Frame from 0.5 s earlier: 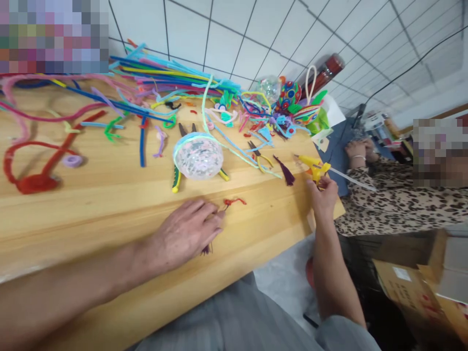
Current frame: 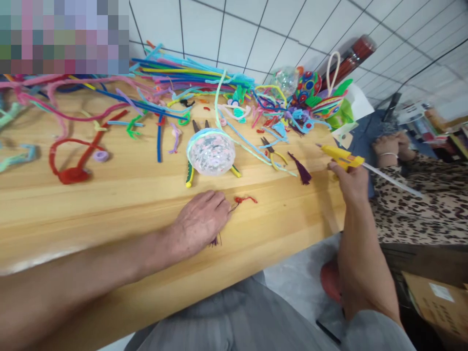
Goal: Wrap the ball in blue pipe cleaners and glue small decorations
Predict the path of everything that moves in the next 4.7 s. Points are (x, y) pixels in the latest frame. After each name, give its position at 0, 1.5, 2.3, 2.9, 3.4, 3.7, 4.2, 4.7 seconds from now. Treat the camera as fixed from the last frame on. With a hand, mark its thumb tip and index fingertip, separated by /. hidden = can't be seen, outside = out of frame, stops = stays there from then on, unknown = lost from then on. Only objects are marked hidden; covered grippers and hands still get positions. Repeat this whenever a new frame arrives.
yellow hot glue gun: (342, 157) (259, 229) (260, 223) (274, 230) (283, 228) (319, 209) (274, 227) (260, 231)
small red knotted string: (243, 199) (243, 199) (243, 199) (243, 199) (246, 208) (238, 205) stops
left hand: (230, 209)/(224, 215) (233, 209)/(229, 213) (234, 209)/(228, 215) (232, 209)/(225, 213) (229, 207)/(224, 211) (227, 204)/(223, 208) (225, 226)/(224, 231) (223, 225)/(224, 229)
right hand: (334, 162)/(333, 164) (269, 227)/(261, 212) (269, 224)/(261, 207) (282, 231)/(271, 216) (290, 232)/(277, 216) (301, 215)/(303, 206) (282, 231)/(269, 217) (271, 231)/(260, 218)

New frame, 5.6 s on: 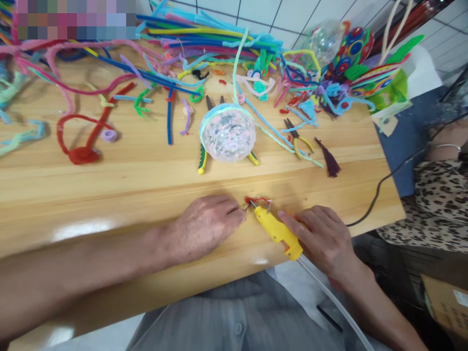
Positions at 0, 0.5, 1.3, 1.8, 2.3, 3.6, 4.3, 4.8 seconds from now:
yellow hot glue gun: (279, 231) (279, 232) (280, 231) (278, 233) (278, 232) (278, 233) (280, 233) (341, 221)
left hand: (236, 217)/(237, 221) (238, 213)/(239, 215) (232, 208)/(243, 201) (232, 208)/(243, 202) (232, 208)/(243, 201) (230, 211)/(242, 205) stops
right hand: (294, 224)/(275, 213) (295, 223)/(277, 213) (295, 222)/(282, 213) (295, 222)/(282, 216) (295, 222)/(280, 215) (293, 225)/(277, 217) (294, 226)/(278, 217) (324, 216)/(322, 202)

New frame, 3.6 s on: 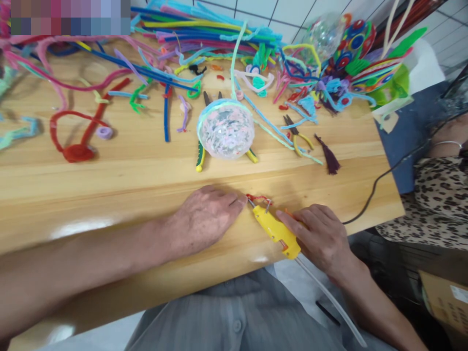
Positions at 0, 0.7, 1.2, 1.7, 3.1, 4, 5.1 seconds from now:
yellow hot glue gun: (277, 231) (279, 231) (341, 218) (377, 154) (398, 154) stops
dark purple tassel: hidden hidden hidden hidden (221, 249) (240, 192) (330, 160)
small red knotted string: (253, 197) (253, 197) (256, 197) (256, 199) (318, 119) (281, 117) (281, 117)
left hand: (229, 209)/(241, 203) (228, 208)/(241, 202) (230, 211)/(243, 204) (242, 210)/(242, 210) (254, 234)/(244, 229) (248, 203)/(239, 200) (246, 229)/(245, 240)
right hand: (292, 222)/(276, 214) (293, 224)/(277, 215) (323, 214)/(322, 199) (363, 162)/(362, 164) (317, 118)/(321, 122) (231, 217)/(247, 201) (335, 148)/(333, 151)

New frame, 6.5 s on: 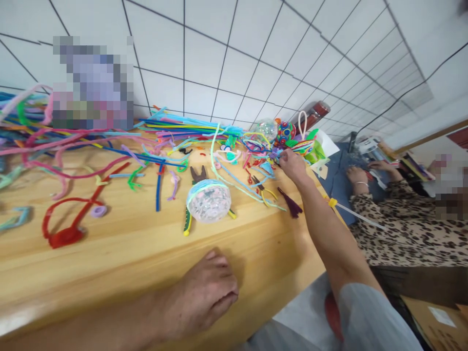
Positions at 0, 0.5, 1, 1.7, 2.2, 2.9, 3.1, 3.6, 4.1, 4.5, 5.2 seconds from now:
yellow hot glue gun: (332, 203) (332, 203) (332, 203) (332, 203) (332, 203) (321, 199) (321, 200) (296, 241) (240, 266) (236, 269) (235, 273)
blue and yellow pipe cleaner ornament: (267, 168) (267, 166) (287, 157) (242, 243) (236, 245) (214, 237) stops
left hand: (237, 293)/(229, 303) (236, 294)/(227, 302) (237, 292)/(228, 302) (238, 266)/(244, 271) (234, 265)/(219, 282) (201, 266)/(211, 252) (203, 264)/(203, 257) (200, 264)/(202, 262) (199, 263)/(199, 264) stops
right hand: (281, 159)/(278, 157) (280, 157)/(278, 159) (300, 142)/(301, 151) (247, 262)/(246, 261) (273, 269)/(268, 265) (319, 209)/(326, 206) (313, 205)/(319, 206) (288, 246)/(290, 242) (251, 255)/(237, 242) (249, 254)/(236, 245) (251, 246)/(237, 250)

